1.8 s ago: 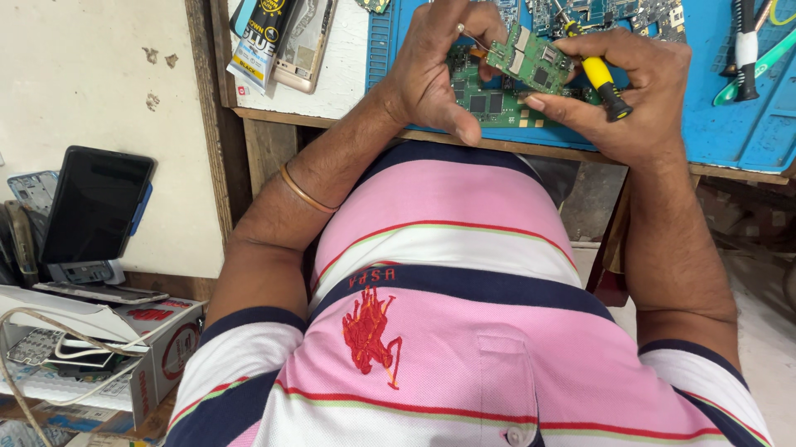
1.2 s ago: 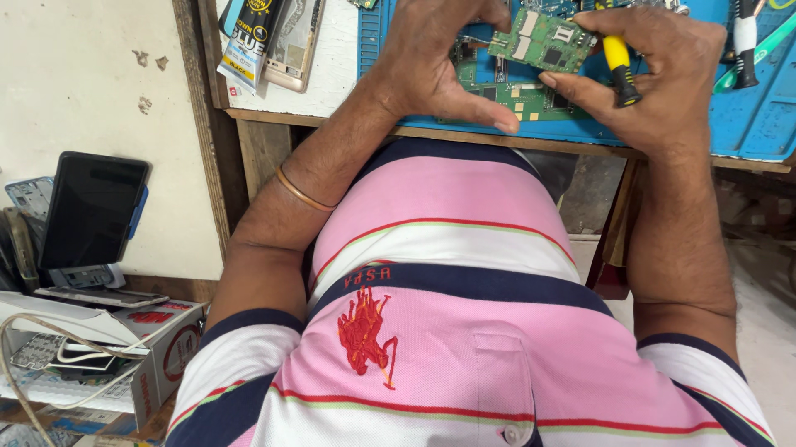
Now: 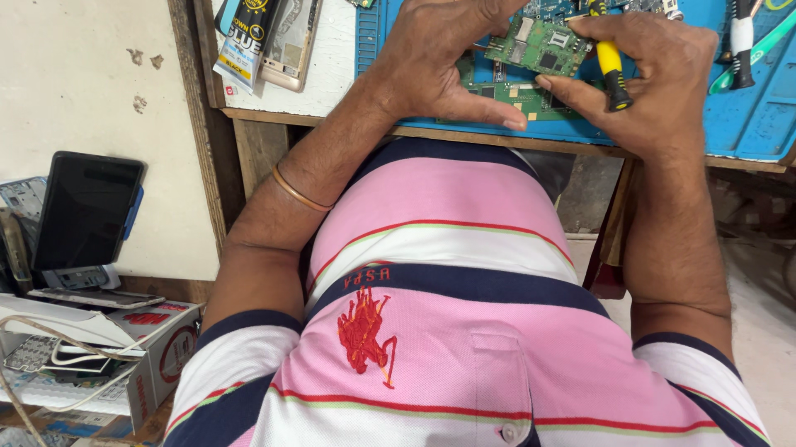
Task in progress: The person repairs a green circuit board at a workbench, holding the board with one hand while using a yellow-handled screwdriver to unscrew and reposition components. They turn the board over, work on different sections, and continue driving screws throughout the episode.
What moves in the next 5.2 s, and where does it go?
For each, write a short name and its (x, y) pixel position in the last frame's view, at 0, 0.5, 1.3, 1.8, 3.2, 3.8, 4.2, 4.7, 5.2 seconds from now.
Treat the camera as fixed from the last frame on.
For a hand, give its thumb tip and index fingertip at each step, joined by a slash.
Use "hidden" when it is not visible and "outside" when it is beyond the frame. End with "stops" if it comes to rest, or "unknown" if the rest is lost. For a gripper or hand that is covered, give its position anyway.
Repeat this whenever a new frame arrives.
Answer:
small green circuit board: (540, 46) (536, 51) (558, 18) (569, 12) (565, 20) (568, 15) stops
yellow-handled screwdriver: (607, 56) (602, 57) (632, 37) (639, 32) (636, 41) stops
left hand: (506, 132)/outside (509, 135)/(546, 1) (507, 67)/(500, 5) unknown
right hand: (555, 84)/(586, 34) (548, 87)/(577, 37) (573, 66)/(602, 15) (582, 62)/(618, 17) (572, 70)/(605, 14) (579, 66)/(608, 12) (579, 65)/(614, 7) stops

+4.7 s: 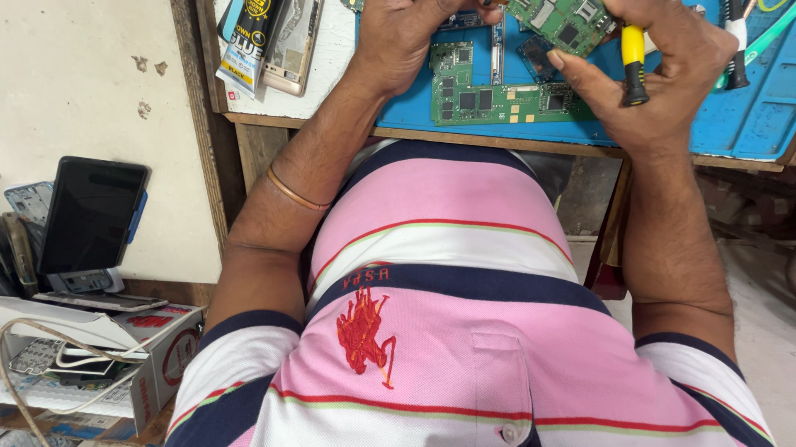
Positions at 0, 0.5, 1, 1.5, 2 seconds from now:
left hand: outside/(486, 2) (489, 16)/(497, 11) (494, 14)/(501, 11) (492, 18)/(504, 11) (487, 22)/(495, 12)
right hand: (568, 64)/(604, 10) (573, 66)/(604, 10) (568, 67)/(602, 15) (562, 74)/(595, 18) (559, 75)/(589, 21)

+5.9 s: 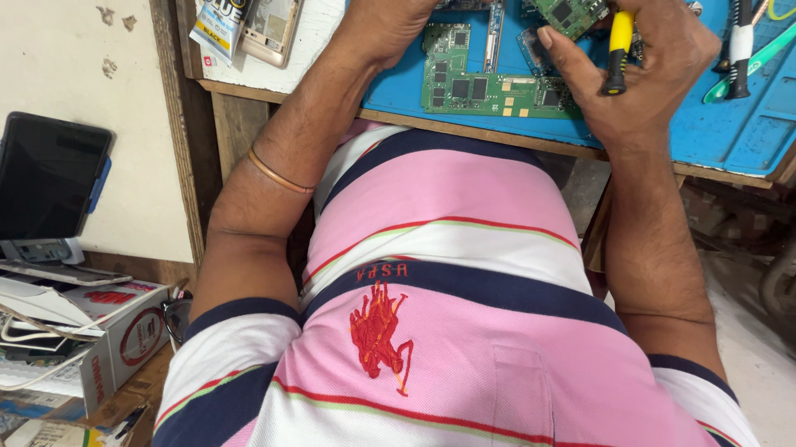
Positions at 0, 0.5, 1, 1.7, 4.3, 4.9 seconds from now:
small green circuit board: (565, 10) (561, 9) (569, 6) (559, 6) (544, 11) (547, 15)
yellow-handled screwdriver: (622, 31) (616, 28) (625, 25) (612, 28) (592, 25) (596, 26)
right hand: (558, 49)/(597, 6) (553, 44)/(590, 6) (555, 40)/(602, 16) (544, 47)/outside (539, 52)/(561, 16) (544, 55)/(564, 31)

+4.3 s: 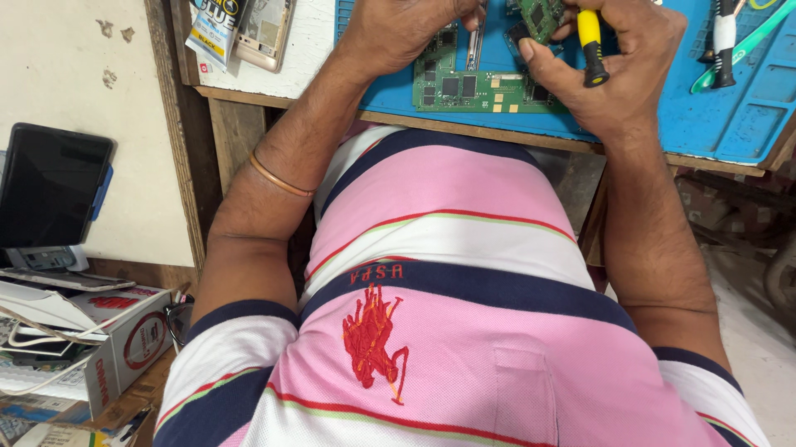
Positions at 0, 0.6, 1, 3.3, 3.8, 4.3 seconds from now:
yellow-handled screwdriver: (588, 26) (593, 27) (602, 25) (600, 28) (602, 26) (602, 37)
right hand: (535, 54)/(557, 17) (540, 57)/(560, 32) (548, 53)/(574, 30) (547, 61)/(572, 40) stops

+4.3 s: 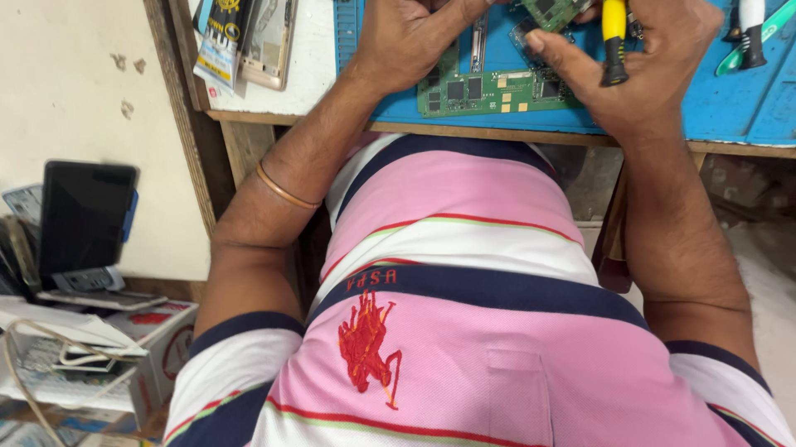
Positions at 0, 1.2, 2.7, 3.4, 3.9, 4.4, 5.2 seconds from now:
small green circuit board: (553, 7) (553, 16) outside outside outside (550, 6) (508, 2)
yellow-handled screwdriver: (613, 20) (618, 19) (588, 26) (605, 23) (603, 22) (606, 24) (621, 56)
right hand: (546, 48)/(578, 21) (572, 13)/(575, 12) (547, 21)/(558, 10) (555, 18)/(565, 17) (562, 15)/(565, 7) (565, 15)/(571, 18) (593, 53)/(588, 0)

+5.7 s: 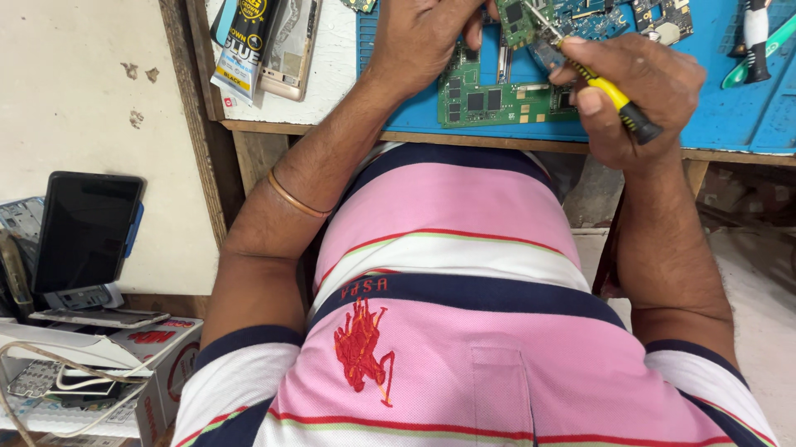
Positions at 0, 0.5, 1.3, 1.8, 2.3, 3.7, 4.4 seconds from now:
small green circuit board: (519, 16) (520, 13) (521, 15) (524, 14) outside (523, 11) (523, 15)
yellow-handled screwdriver: (599, 84) (603, 82) (638, 52) (584, 77) (626, 59) (592, 78) (573, 83)
left hand: outside/(493, 13) outside/(492, 11) outside/(492, 16) outside/(502, 0) outside outside outside
right hand: (582, 87)/(572, 44) (584, 76)/(570, 42) (616, 41)/(605, 7) (562, 68)/(562, 38) (601, 46)/(608, 12) (576, 64)/(568, 52) (557, 69)/(550, 54)

